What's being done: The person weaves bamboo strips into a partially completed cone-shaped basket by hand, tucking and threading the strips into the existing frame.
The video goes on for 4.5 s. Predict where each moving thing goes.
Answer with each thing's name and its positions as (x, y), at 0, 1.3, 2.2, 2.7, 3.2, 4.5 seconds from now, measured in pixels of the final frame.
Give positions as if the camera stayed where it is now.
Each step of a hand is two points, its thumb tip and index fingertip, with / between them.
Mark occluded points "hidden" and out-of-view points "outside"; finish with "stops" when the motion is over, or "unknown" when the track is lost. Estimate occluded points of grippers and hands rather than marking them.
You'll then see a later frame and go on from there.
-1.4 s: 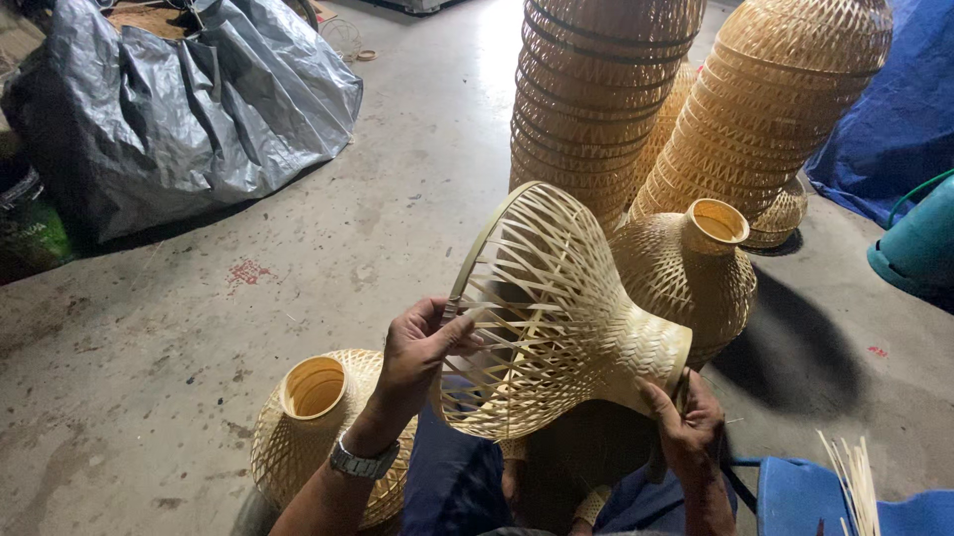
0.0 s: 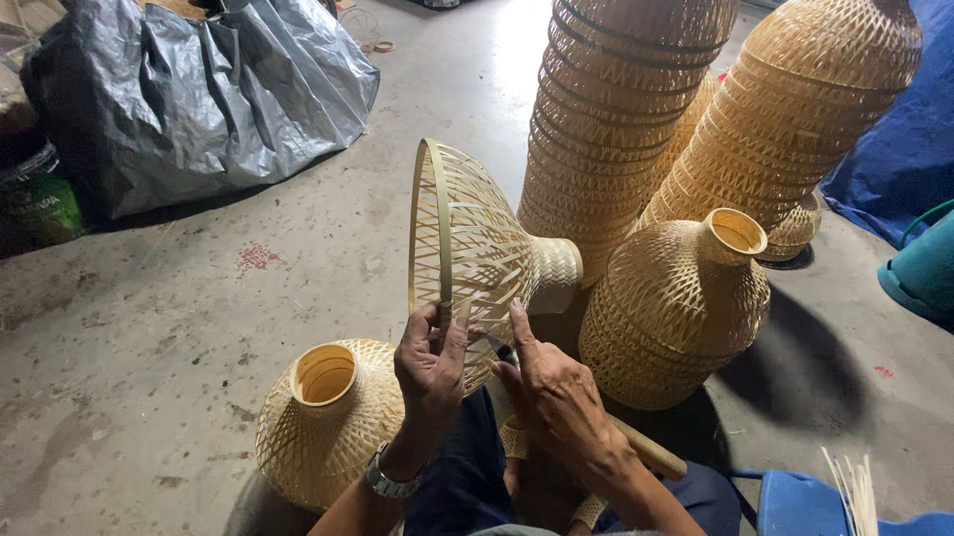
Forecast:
open-weave cone-shaped bamboo basket: (484, 265) (484, 268) (486, 272) (500, 279) (506, 278) (537, 305)
knife with wooden handle: (604, 421) (605, 424) (602, 421) (598, 413) hidden (665, 381)
left hand: (462, 317)/(461, 304) (453, 317)/(452, 308) (451, 319)/(449, 304) (450, 311)/(451, 298) (436, 308)/(439, 296) (445, 343)/(441, 302)
right hand: (498, 371)/(524, 304) (497, 375)/(518, 308) (494, 368)/(490, 314) (506, 362)/(499, 319) (600, 327)/(604, 300) (632, 358)/(633, 337)

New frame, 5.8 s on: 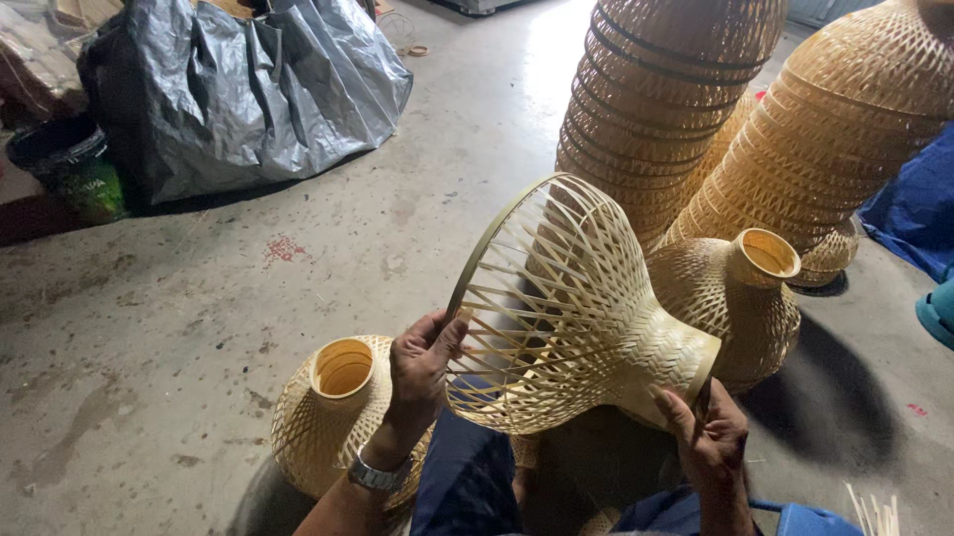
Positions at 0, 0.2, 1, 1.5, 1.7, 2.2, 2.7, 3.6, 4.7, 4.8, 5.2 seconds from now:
open-weave cone-shaped bamboo basket: (575, 313) (579, 310) (571, 320) (577, 319) (579, 319) (574, 327) stops
knife with wooden handle: (696, 417) (703, 418) (692, 426) (700, 423) (704, 423) (700, 427) (699, 429) (698, 433) (695, 437) stops
right hand: (663, 395)/(668, 375) (667, 401)/(675, 378) (661, 406)/(666, 387) (667, 406)/(672, 389) (670, 405)/(675, 389) (666, 406)/(671, 388) (665, 410)/(670, 389) (663, 413)/(666, 393) (662, 416)/(664, 396) stops

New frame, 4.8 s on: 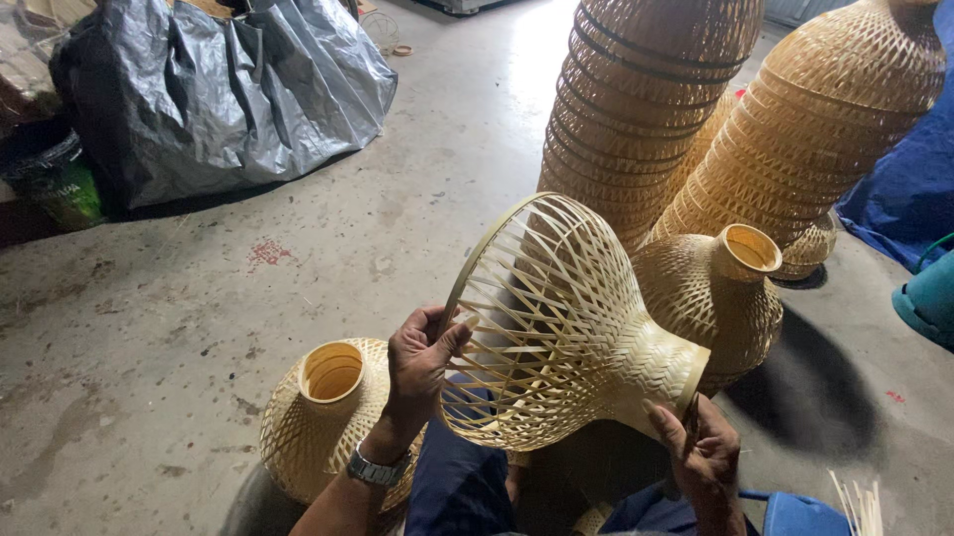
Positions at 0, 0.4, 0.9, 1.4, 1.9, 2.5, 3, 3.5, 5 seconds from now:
open-weave cone-shaped bamboo basket: (566, 328) (567, 327) (563, 332) (564, 337) (573, 323) (566, 327) (567, 327) (569, 329) (587, 319)
left hand: (465, 330)/(460, 313) (464, 337)/(464, 311) (460, 327)/(463, 312) (458, 335)/(461, 316) (453, 309)/(471, 299) (469, 311)/(476, 307) (458, 300)/(479, 288) (467, 327)/(479, 297) (470, 321)/(482, 318)
right hand: (655, 411)/(658, 392) (656, 414)/(658, 397) (651, 421)/(656, 404) (651, 431)/(653, 411) (656, 423)/(658, 405) (644, 432)/(646, 407) (660, 420)/(655, 404) (659, 419)/(653, 407) (679, 410)/(673, 398)

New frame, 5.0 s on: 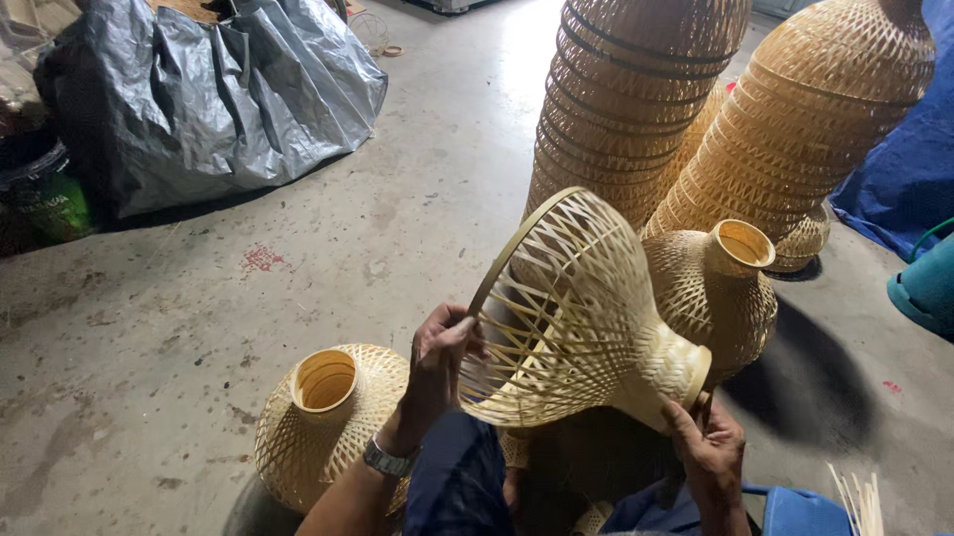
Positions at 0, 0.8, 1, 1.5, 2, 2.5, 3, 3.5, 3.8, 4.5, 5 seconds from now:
knife with wooden handle: (696, 423) (688, 426) (685, 424) (685, 425) (688, 429) (687, 429) (688, 431) (687, 434) stops
left hand: (460, 323)/(473, 319) (471, 309)/(484, 303) (476, 311)/(486, 304) (473, 314)/(482, 307) (472, 328)/(477, 298) (467, 327)/(472, 297) (471, 318)/(480, 304) (476, 318)/(482, 302) (474, 319)/(479, 307) (481, 308)/(488, 300) (476, 310)/(484, 305)
right hand: (671, 405)/(666, 393) (663, 405)/(666, 392) (659, 407)/(659, 393) (658, 405)/(659, 393) (666, 413)/(663, 403) (664, 412)/(664, 400) (662, 414)/(660, 409) (661, 415)/(657, 410) (662, 412)/(657, 407) (660, 424)/(657, 419) (657, 425)/(654, 413)

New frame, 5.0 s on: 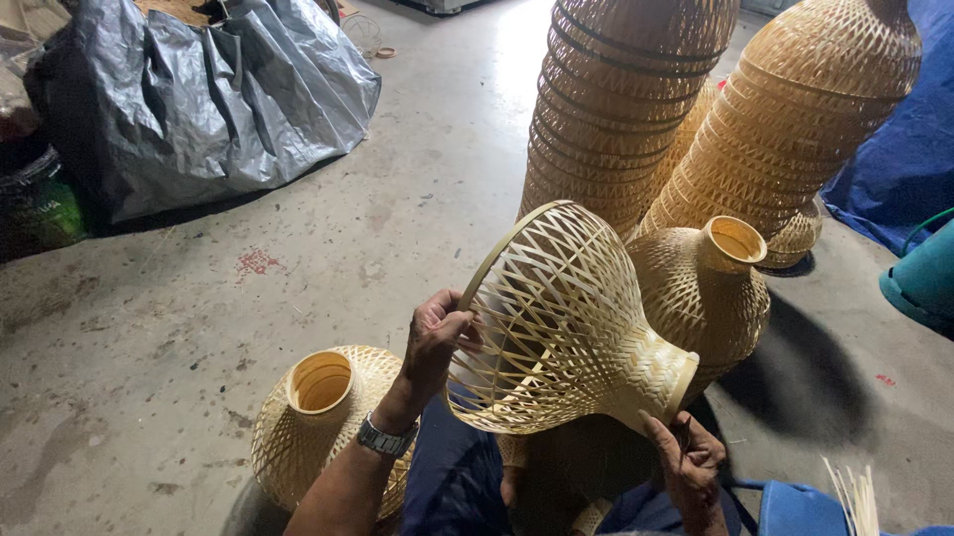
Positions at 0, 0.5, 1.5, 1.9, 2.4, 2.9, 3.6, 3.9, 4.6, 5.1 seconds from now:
open-weave cone-shaped bamboo basket: (563, 325) (564, 331) (580, 323) (577, 321) (573, 322) (581, 317) (569, 307) (576, 296) (571, 305) (565, 299)
knife with wooden handle: (675, 436) (684, 437) (675, 391) (673, 387) (692, 390) (691, 395) (693, 410) (697, 416) (678, 423) (673, 401)
left hand: (469, 313)/(476, 308) (475, 316)/(489, 299) (520, 353)/(517, 325) (512, 347)/(508, 321) (481, 326)/(449, 283) (498, 351)/(490, 331) (458, 309)/(466, 299) (457, 321)/(467, 298) (451, 315)/(462, 310) (451, 324)/(464, 313)
right hand: (650, 424)/(647, 412) (658, 417)/(654, 406) (644, 374)/(657, 373) (639, 373)/(649, 354) (659, 373)/(666, 356) (660, 378)/(663, 360) (660, 387)/(662, 373) (667, 395)/(668, 389) (653, 402)/(654, 410) (645, 389)/(644, 381)

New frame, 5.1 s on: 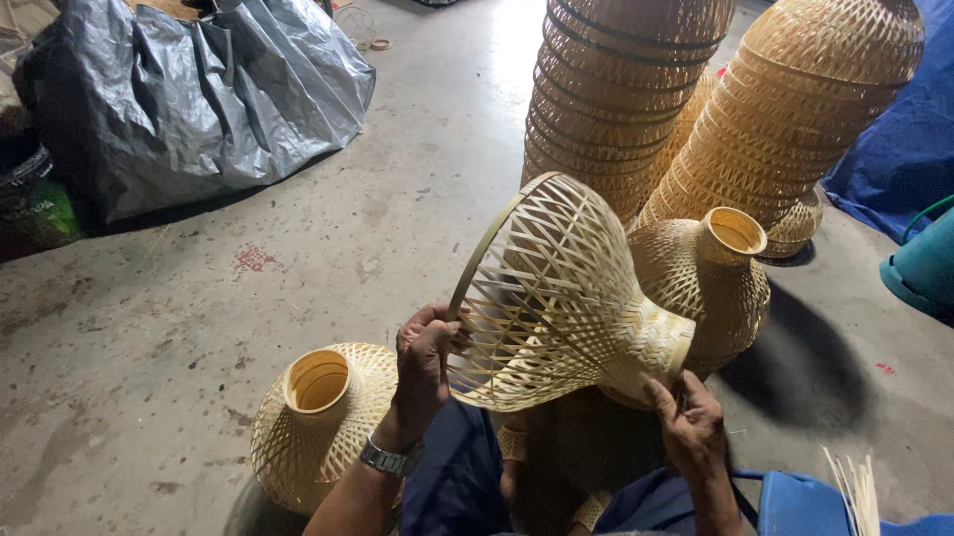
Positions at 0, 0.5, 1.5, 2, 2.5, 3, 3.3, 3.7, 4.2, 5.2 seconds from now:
open-weave cone-shaped bamboo basket: (565, 296) (577, 292) (587, 299) (584, 299) (584, 309) (586, 334) (579, 331) (574, 342) (585, 316) (590, 325)
knife with wooden handle: (675, 398) (716, 370) (726, 366) (721, 375) (726, 373) (727, 372) (726, 377) (721, 382) (731, 372) (734, 350)
left hand: (450, 323)/(463, 312) (472, 317)/(481, 308) (461, 315)/(482, 292) (463, 311)/(484, 297) (478, 302)/(482, 296) (469, 305)/(482, 300) (461, 310)/(484, 300) (461, 313)/(485, 300) (513, 355)/(512, 331) (496, 347)/(495, 328)
right hand: (647, 385)/(645, 377) (682, 348)/(682, 332) (691, 350)/(690, 339) (689, 353)/(688, 341) (692, 356)/(692, 343) (691, 357)/(698, 346) (690, 361)/(692, 351) (686, 368)/(688, 358) (697, 357)/(703, 341) (694, 337)/(703, 317)

